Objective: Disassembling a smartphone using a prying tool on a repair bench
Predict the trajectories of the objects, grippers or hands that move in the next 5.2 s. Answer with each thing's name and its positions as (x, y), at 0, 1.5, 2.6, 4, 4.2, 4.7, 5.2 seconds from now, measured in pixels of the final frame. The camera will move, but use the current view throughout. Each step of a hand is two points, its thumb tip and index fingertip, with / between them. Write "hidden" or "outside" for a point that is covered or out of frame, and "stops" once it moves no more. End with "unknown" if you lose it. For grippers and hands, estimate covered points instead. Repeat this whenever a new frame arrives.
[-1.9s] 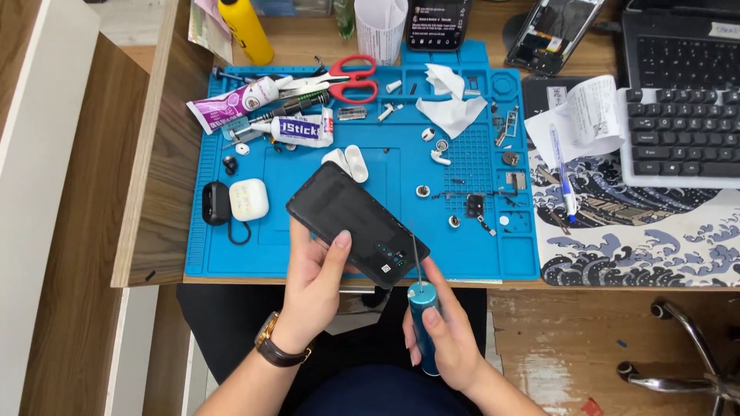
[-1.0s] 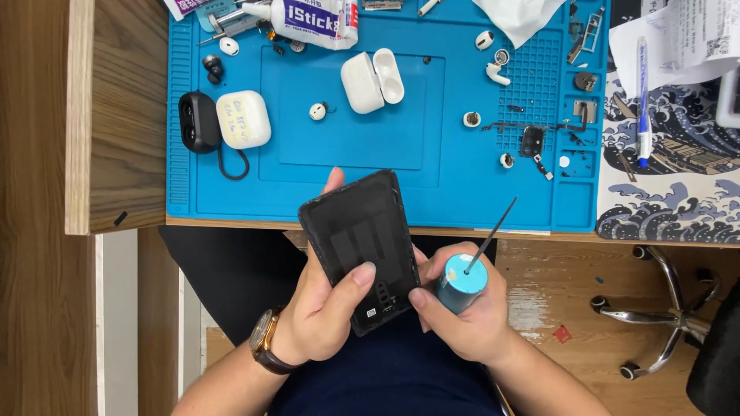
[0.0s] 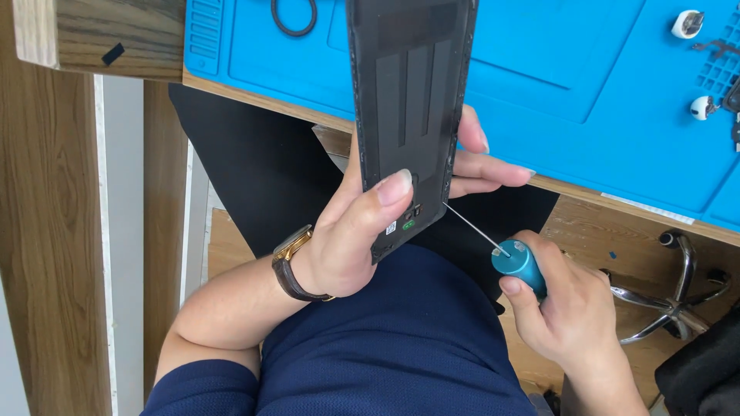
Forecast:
black smartphone back cover: (410, 121) (418, 115) (433, 131) (470, 124) (470, 118) (514, 123) (514, 123)
teal-handled prying tool with thin metal shaft: (515, 261) (510, 254) (516, 251) (626, 273) (615, 276) (568, 288) (456, 310)
left hand: (407, 174)/(477, 130) (404, 162)/(489, 140) (451, 176)/(474, 120) (502, 196)/(501, 192) (493, 179)/(488, 213) (566, 273)/(578, 248) (454, 300)/(438, 324)
right hand: (509, 278)/(515, 245) (505, 272)/(509, 241) (517, 266)/(514, 237) (664, 302)/(566, 249) (650, 304)/(553, 252) (603, 326)/(512, 279) (483, 350)/(433, 306)

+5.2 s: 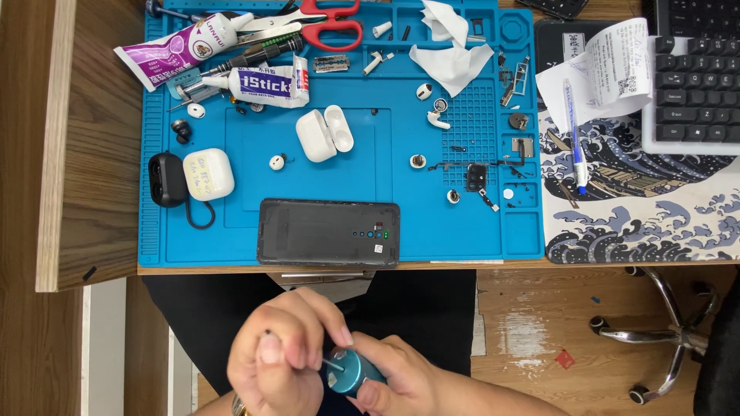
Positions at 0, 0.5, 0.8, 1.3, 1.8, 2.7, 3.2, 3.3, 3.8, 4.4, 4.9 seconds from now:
black smartphone back cover: (328, 233) (328, 233) (328, 233) (333, 236) (334, 227) (339, 219) (338, 240) (349, 269) (390, 281) (258, 255) (252, 249)
teal-handled prying tool with thin metal shaft: (346, 372) (414, 320) (422, 317) (430, 316) (433, 297) (438, 306) (445, 292) (457, 287) (487, 291) (404, 327) (411, 320)
left hand: (261, 340)/(273, 364) (274, 332)/(296, 362) (375, 329)/(385, 289) (336, 261)/(379, 282) (367, 283)/(393, 291) (352, 263)/(341, 211) (351, 283)/(350, 198) (354, 300)/(363, 242) (320, 334)/(229, 270) (188, 286)/(282, 202) (194, 269)/(287, 206)
right hand: (355, 393)/(340, 378) (423, 329)/(399, 327) (430, 330)/(401, 319) (438, 326)/(409, 314) (437, 305)/(405, 279) (464, 320)/(404, 285) (416, 302)/(416, 288) (425, 300)/(421, 283) (444, 305)/(451, 293) (412, 338)/(382, 318) (417, 336)/(411, 307)

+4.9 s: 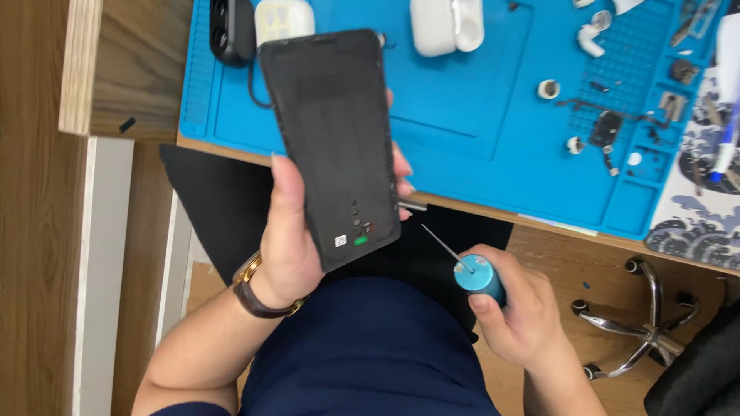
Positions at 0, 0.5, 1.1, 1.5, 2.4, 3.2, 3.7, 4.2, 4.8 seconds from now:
black smartphone back cover: (333, 150) (342, 138) (345, 135) (348, 140) (356, 143) (355, 149) (359, 155) (367, 159) (383, 167)
teal-handled prying tool with thin metal shaft: (476, 275) (479, 255) (481, 251) (482, 252) (477, 247) (474, 241) (473, 238) (476, 236) (477, 232)
left hand: (287, 157)/(394, 105) (358, 155)/(385, 109) (361, 159)/(394, 118) (362, 163)/(402, 130) (371, 168)/(411, 149) (376, 177)/(414, 159) (380, 181)/(412, 148) (383, 183)/(421, 157) (391, 193)/(425, 164)
right hand: (485, 295)/(474, 260) (476, 271)/(482, 244) (475, 266)/(487, 241) (476, 267)/(486, 242) (471, 261)/(481, 238) (468, 254)/(477, 233) (466, 251)/(478, 230) (468, 250)/(478, 233) (464, 244)/(472, 230)

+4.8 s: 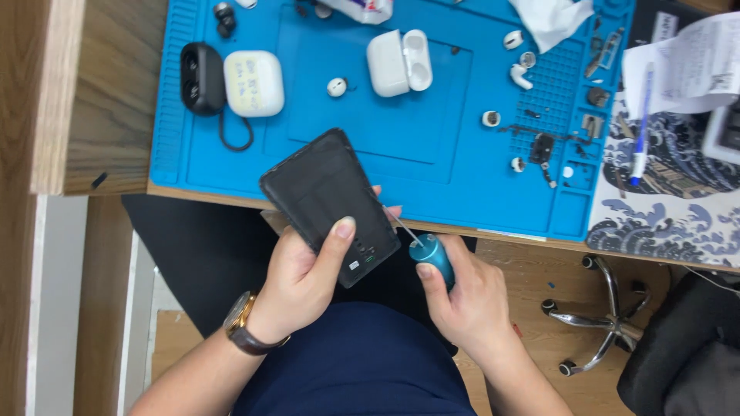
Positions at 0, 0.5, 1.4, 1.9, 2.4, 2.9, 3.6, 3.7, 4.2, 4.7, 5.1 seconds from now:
black smartphone back cover: (331, 208) (322, 215) (327, 225) (330, 228) (340, 245) (325, 256) (387, 196) stops
teal-handled prying tool with thin metal shaft: (428, 252) (418, 254) (419, 255) (418, 254) (418, 253) (445, 259) (470, 287) (454, 296) (393, 349) (385, 345) (460, 290)
left hand: (341, 229)/(369, 199) (353, 233)/(382, 218) (357, 242)/(386, 225) (358, 244)/(383, 217) (370, 257)/(400, 246) (347, 266)/(375, 249) (468, 266)/(488, 224) (461, 264)/(474, 265) (402, 322)/(386, 354) (163, 357)/(186, 352) (361, 292)/(367, 300)
right hand: (418, 264)/(424, 250) (418, 266)/(419, 252) (418, 266)/(418, 251) (417, 266)/(419, 248) (419, 265)/(420, 248) (461, 281)/(436, 259) (485, 308)/(428, 289) (470, 313)/(419, 296) (436, 358)/(369, 340) (422, 351)/(379, 330) (482, 302)/(432, 292)

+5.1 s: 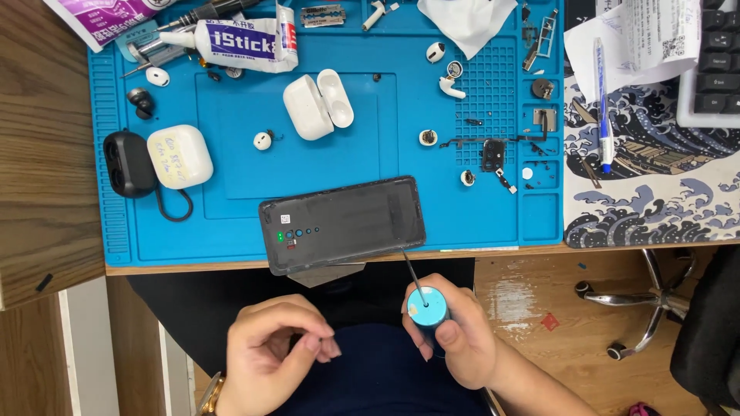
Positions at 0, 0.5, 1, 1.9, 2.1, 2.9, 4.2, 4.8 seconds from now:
black smartphone back cover: (342, 225) (342, 225) (342, 225) (352, 280) (374, 317) (236, 269) (216, 203) (218, 203)
teal-handled prying tool with thin metal shaft: (428, 311) (436, 310) (436, 310) (497, 284) (504, 291) (429, 311) (376, 308) (381, 307)
left hand: (323, 326)/(332, 332) (346, 316)/(347, 336) (327, 300)/(307, 297) (334, 332)/(326, 275) (352, 367)/(354, 309) (159, 335)/(282, 197) (136, 252)/(244, 153) (143, 248)/(247, 160)
right hand: (443, 325)/(405, 313) (450, 328)/(411, 313) (452, 329)/(412, 310) (469, 312)/(468, 281) (448, 304)/(465, 287) (438, 331)/(403, 312) (375, 327)/(377, 301) (377, 324)/(381, 299)

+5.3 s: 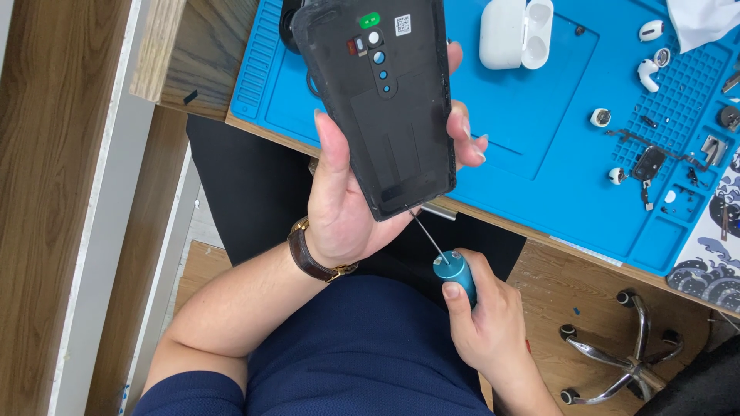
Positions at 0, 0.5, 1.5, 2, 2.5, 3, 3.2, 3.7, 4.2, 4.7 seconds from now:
black smartphone back cover: (383, 102) (376, 104) (375, 104) (378, 106) (381, 105) (378, 106) (378, 105) (377, 108) (381, 111) (407, 118)
teal-handled prying tool with thin metal shaft: (452, 270) (453, 270) (459, 267) (467, 266) (468, 270) (466, 269) (466, 268) (476, 264) (480, 262) (489, 261)
left hand: (318, 123)/(447, 53) (306, 121)/(444, 61) (307, 122)/(440, 57) (318, 124)/(434, 59) (319, 123)/(446, 62) (316, 124)/(443, 63) (315, 123)/(444, 64) (316, 123)/(440, 67) (326, 127)/(431, 68) (337, 144)/(451, 103)
right hand: (452, 285)/(449, 264) (454, 284)/(452, 263) (458, 282)/(455, 261) (468, 279)/(463, 261) (468, 285)/(463, 263) (467, 283)/(462, 262) (468, 282)/(464, 261) (476, 277)/(472, 257) (479, 274)/(476, 256) (482, 273)/(475, 254)

